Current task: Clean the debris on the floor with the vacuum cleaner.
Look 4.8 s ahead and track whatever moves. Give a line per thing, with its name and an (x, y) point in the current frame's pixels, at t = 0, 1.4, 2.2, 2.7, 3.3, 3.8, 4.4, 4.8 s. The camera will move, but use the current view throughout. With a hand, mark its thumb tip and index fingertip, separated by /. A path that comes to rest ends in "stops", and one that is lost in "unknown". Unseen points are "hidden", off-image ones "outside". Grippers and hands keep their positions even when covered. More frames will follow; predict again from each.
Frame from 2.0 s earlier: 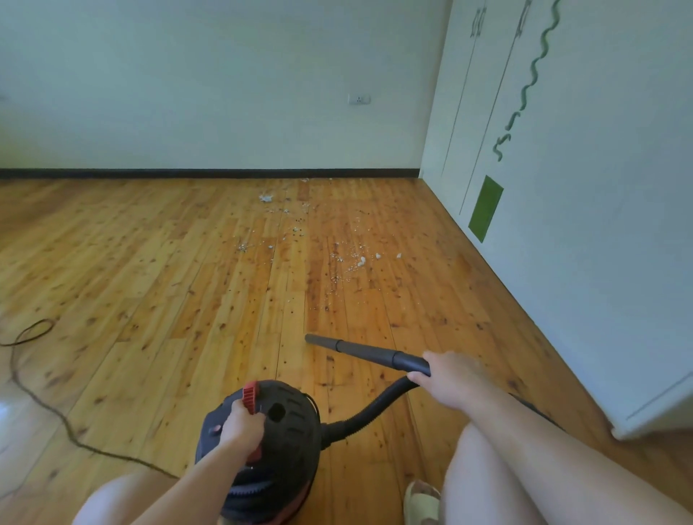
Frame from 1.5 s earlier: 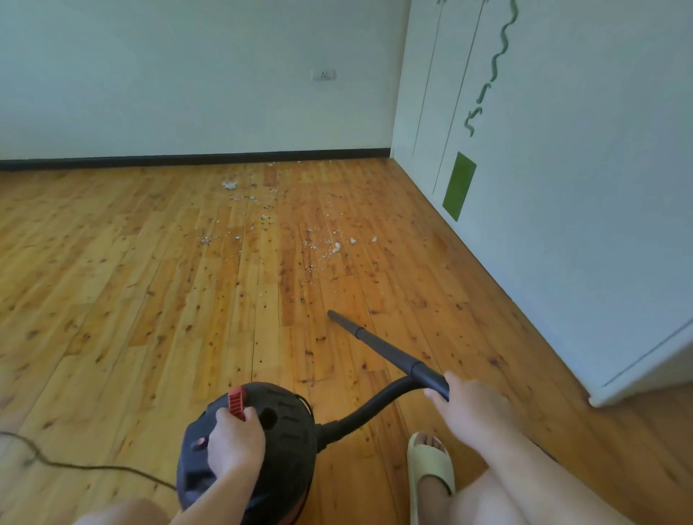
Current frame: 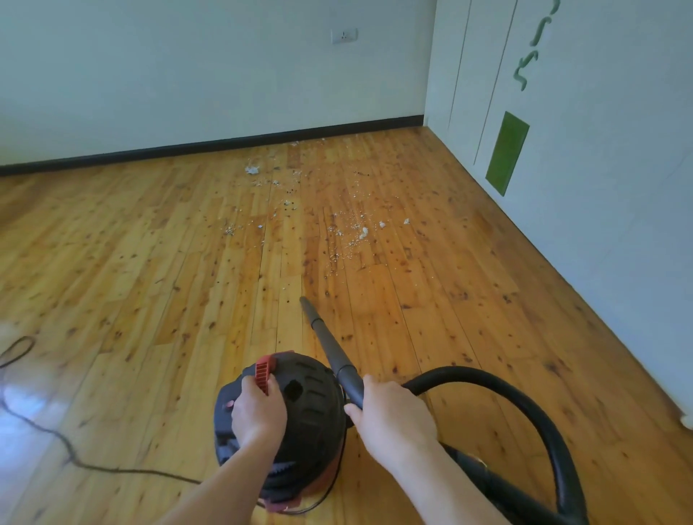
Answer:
black and red vacuum cleaner canister: (280, 428) (274, 410) (283, 419) (282, 406) (302, 362) (303, 371) (303, 386) (299, 388)
black vacuum hose with nozzle wand: (339, 363) (335, 330) (365, 371) (359, 336) (369, 290) (427, 278) (484, 315) (506, 338)
left hand: (266, 375)/(266, 389) (259, 363)/(261, 377) (278, 367)/(278, 378) (272, 356)/(273, 368) (294, 320)/(292, 331) (296, 343)/(287, 339) (318, 365)/(293, 338) (309, 387)/(289, 345)
right hand: (345, 394)/(361, 370) (333, 351)/(352, 342) (366, 403)/(387, 382) (357, 364)/(376, 345) (374, 313)/(389, 299) (447, 293)/(462, 297) (519, 331)/(541, 336) (540, 360)/(568, 369)

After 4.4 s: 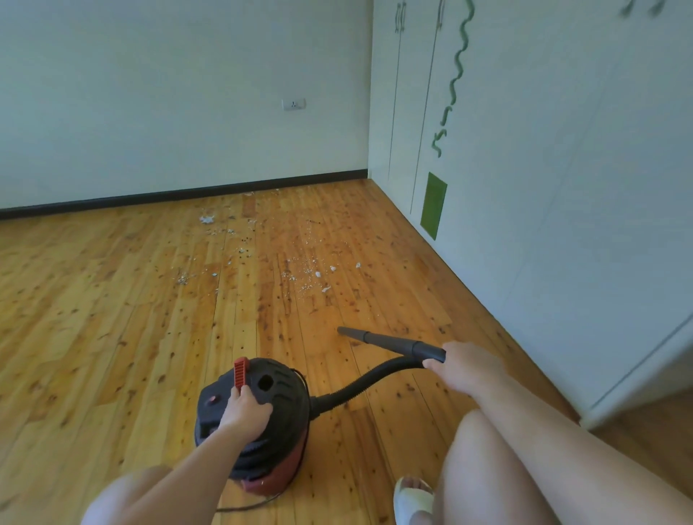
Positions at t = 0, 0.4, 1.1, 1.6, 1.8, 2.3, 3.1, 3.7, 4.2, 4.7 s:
black and red vacuum cleaner canister: (253, 424) (249, 427) (255, 428) (258, 424) (260, 422) (264, 417) (273, 410) (267, 373) (260, 366) (265, 364)
black vacuum hose with nozzle wand: (401, 345) (418, 363) (470, 404) (473, 419) (455, 407) (430, 346) (395, 309) (366, 290) (351, 270) (345, 286)
left hand: (267, 403)/(244, 380) (258, 424)/(240, 387) (258, 418)/(253, 400) (266, 409)/(250, 390) (265, 404)/(245, 385) (261, 403)/(247, 372) (267, 379)/(267, 383) (256, 336)/(256, 350) (255, 348)/(249, 341) (272, 360)/(242, 338)
right hand: (425, 355)/(444, 358) (441, 377)/(464, 382) (504, 432)/(529, 444) (513, 460)/(538, 484) (497, 445)/(520, 461) (454, 365)/(470, 377) (416, 320)/(429, 324) (381, 301)/(393, 303) (373, 270)/(385, 272) (368, 292)/(379, 290)

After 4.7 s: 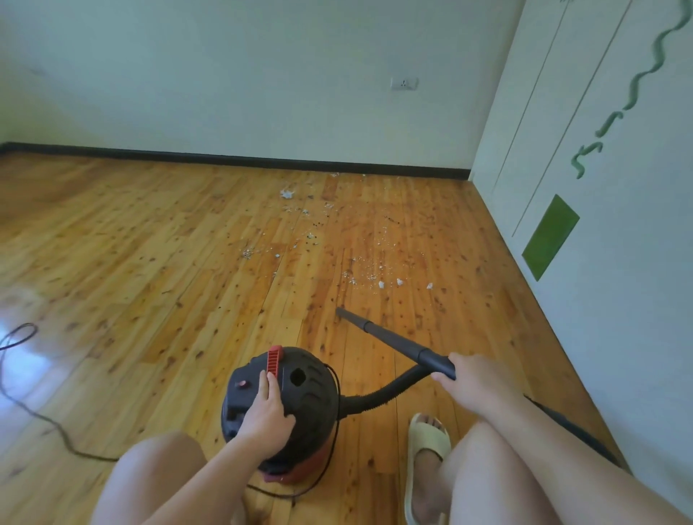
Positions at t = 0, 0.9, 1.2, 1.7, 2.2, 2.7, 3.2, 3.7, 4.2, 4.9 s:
black and red vacuum cleaner canister: (280, 412) (280, 411) (283, 411) (286, 396) (292, 389) (297, 364) (303, 350) (305, 345) (307, 344) (315, 340)
black vacuum hose with nozzle wand: (404, 345) (370, 336) (390, 332) (390, 327) (423, 331) (420, 320) (417, 315) (424, 311) (440, 313) (461, 321)
left hand: (290, 411)/(265, 370) (284, 426)/(274, 378) (296, 430)/(280, 375) (292, 425)/(283, 363) (283, 425)/(291, 357) (288, 399)/(297, 337) (301, 383)/(304, 324) (308, 378)/(306, 320) (313, 375)/(309, 317) (325, 372)/(318, 314)
right hand: (432, 368)/(449, 366) (390, 354)/(406, 347) (407, 350)/(423, 346) (407, 346)/(421, 341) (442, 351)/(457, 354) (434, 341)/(449, 347) (426, 340)/(439, 344) (435, 337)/(450, 341) (451, 339)/(465, 346) (474, 349)/(489, 360)

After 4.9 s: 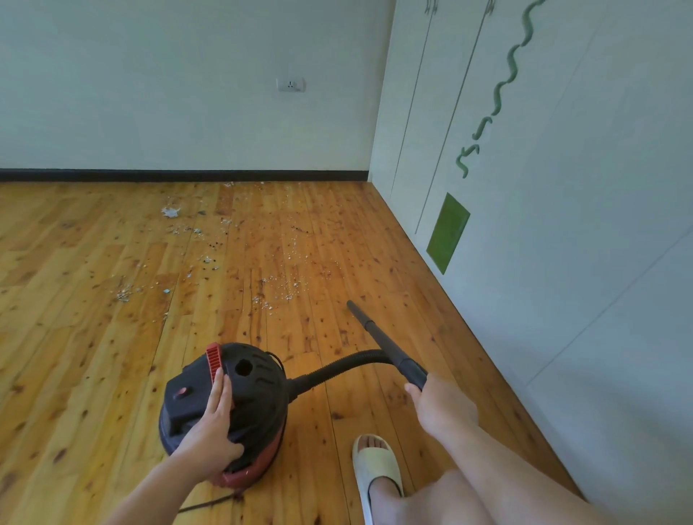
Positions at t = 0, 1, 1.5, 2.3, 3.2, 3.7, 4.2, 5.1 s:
black and red vacuum cleaner canister: (224, 412) (235, 402) (237, 401) (238, 399) (247, 397) (249, 400) (251, 401) (251, 391)
black vacuum hose with nozzle wand: (391, 347) (395, 339) (403, 306) (397, 309) (387, 300) (371, 314) (355, 318) (325, 313)
left hand: (243, 452)/(223, 376) (257, 420)/(232, 366) (252, 392)/(235, 353) (246, 370)/(226, 360) (255, 381)/(236, 364) (262, 394)/(245, 367) (259, 395)/(245, 368) (256, 397)/(243, 356)
right hand: (410, 378)/(425, 384) (411, 364)/(424, 372) (423, 314)/(439, 327) (419, 320)/(438, 330) (411, 309)/(421, 314) (398, 321)/(407, 313) (382, 328)/(394, 322) (344, 324)/(355, 317)

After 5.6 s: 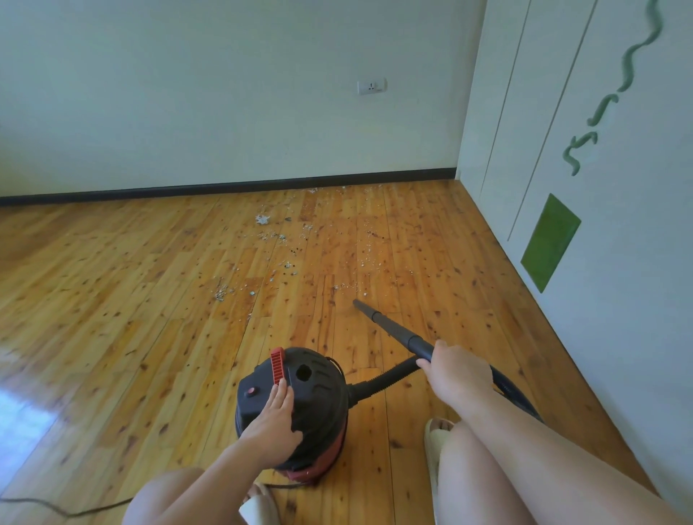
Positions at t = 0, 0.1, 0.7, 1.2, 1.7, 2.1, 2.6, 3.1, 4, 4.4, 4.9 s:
black and red vacuum cleaner canister: (293, 412) (292, 412) (291, 416) (290, 418) (292, 412) (297, 386) (303, 362) (305, 357) (314, 341) stops
black vacuum hose with nozzle wand: (403, 334) (408, 334) (441, 351) (455, 362) (424, 363) (429, 331) (449, 305) (465, 282) (445, 267) (435, 270) (425, 277)
left hand: (298, 427)/(289, 379) (298, 426)/(289, 378) (302, 427)/(290, 383) (305, 428)/(292, 388) (306, 425)/(294, 383) (302, 403)/(297, 363) (311, 378)/(305, 343) (317, 366)/(311, 337) (313, 336)/(312, 318) (319, 345)/(314, 324) (313, 335)/(308, 319)
right hand: (421, 351)/(438, 347) (429, 351)/(447, 348) (474, 368)/(493, 358) (488, 385)/(508, 378) (465, 383)/(481, 376) (452, 351)/(470, 349) (469, 324)/(487, 329) (490, 288)/(507, 301) (464, 275)/(479, 282) (460, 276)/(474, 283) (454, 285)/(469, 289)

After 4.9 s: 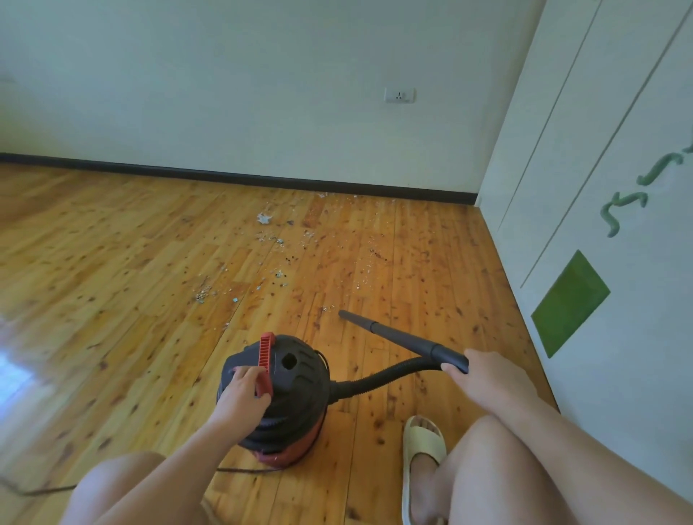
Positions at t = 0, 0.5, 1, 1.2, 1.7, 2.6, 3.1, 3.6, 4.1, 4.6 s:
black and red vacuum cleaner canister: (273, 398) (273, 395) (254, 408) (239, 413) (222, 399) (201, 376) (202, 376) (212, 375) (219, 360) (217, 356)
black vacuum hose with nozzle wand: (412, 342) (394, 334) (364, 347) (343, 345) (303, 325) (259, 309) (269, 278) (291, 279) (279, 275) (261, 277)
left hand: (267, 390)/(267, 367) (273, 359)/(263, 353) (244, 364)/(246, 377) (229, 371)/(232, 385) (210, 359)/(210, 372) (193, 342)/(194, 351) (195, 352)/(196, 351) (221, 359)/(203, 352) (229, 365)/(208, 335) (216, 340)/(198, 324)
right hand: (445, 360)/(463, 368) (432, 354)/(452, 365) (412, 361)/(433, 368) (386, 356)/(408, 361) (335, 336)/(353, 337) (283, 321)/(298, 317) (289, 277)/(308, 273) (311, 282)/(327, 277) (296, 282)/(309, 277) (277, 287)/(290, 282)

